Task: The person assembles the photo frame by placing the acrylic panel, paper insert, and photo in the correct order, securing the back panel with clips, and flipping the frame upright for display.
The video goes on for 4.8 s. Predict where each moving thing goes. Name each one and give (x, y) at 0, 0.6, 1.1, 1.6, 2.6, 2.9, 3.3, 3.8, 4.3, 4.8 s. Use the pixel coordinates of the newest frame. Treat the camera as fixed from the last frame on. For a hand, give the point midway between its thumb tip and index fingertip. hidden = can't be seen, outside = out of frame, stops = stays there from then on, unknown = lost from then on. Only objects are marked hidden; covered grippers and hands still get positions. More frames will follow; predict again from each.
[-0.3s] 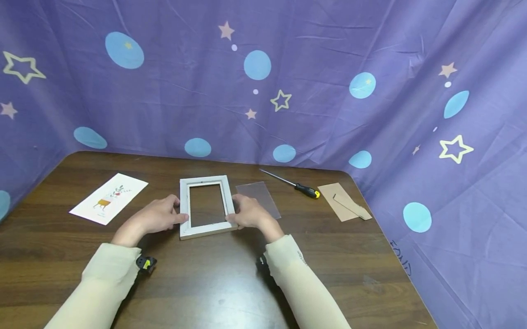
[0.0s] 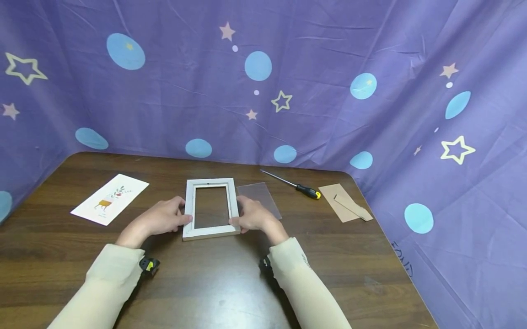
white picture frame: (211, 207) (219, 209) (225, 210) stops
clear acrylic panel: (259, 202) (259, 202) (259, 202) (259, 202) (259, 202) (259, 202) (267, 206) (270, 207) stops
left hand: (183, 212) (192, 211) (198, 212) stops
right hand: (225, 212) (233, 214) (238, 216) (237, 217) (245, 208) (259, 202) (270, 205) (275, 210) stops

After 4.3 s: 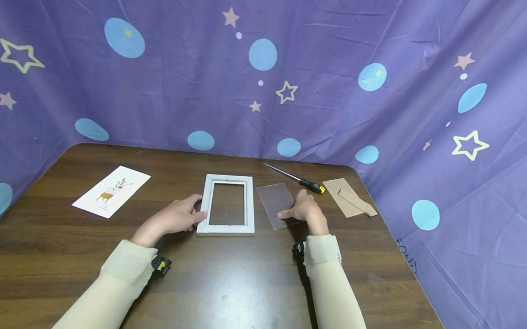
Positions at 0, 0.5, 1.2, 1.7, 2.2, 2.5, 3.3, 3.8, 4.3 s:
clear acrylic panel: (278, 206) (278, 205) (281, 206) (285, 207) (287, 204) (287, 204) (260, 185) (235, 191) (226, 197)
right hand: (284, 206) (281, 204) (285, 206) (290, 206) (292, 202) (294, 199) (267, 184) (245, 189) (237, 194)

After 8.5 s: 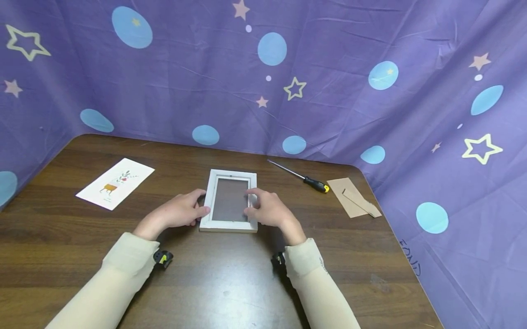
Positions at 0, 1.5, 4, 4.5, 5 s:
deer picture card: (115, 183) (115, 183) hidden hidden (117, 171)

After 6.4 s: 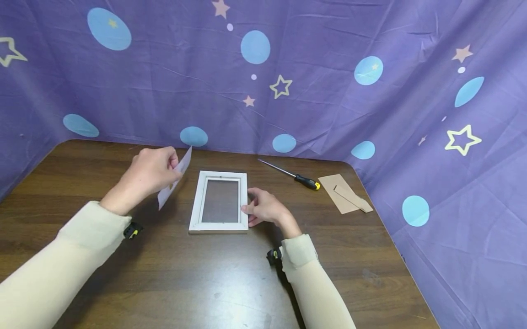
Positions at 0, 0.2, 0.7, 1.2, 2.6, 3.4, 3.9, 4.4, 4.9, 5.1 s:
deer picture card: (175, 178) (190, 181) (208, 189) (212, 200) (217, 198) stops
left hand: (169, 171) (184, 173) (205, 181) (215, 181) (222, 188) (219, 198) (218, 199) (214, 195) (197, 188) (192, 190)

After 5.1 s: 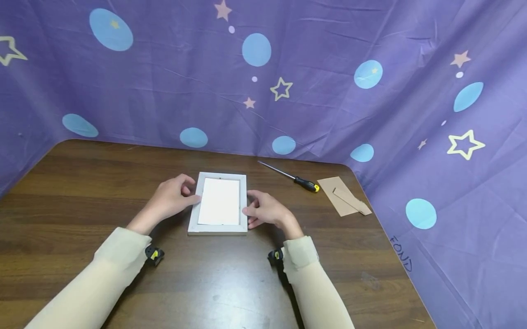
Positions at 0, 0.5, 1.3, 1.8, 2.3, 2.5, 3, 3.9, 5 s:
left hand: (192, 190) (190, 196) (192, 200) stops
right hand: (238, 201) (238, 201) (238, 201) (238, 202) (238, 202) (238, 201) (267, 181) (337, 185) (342, 198)

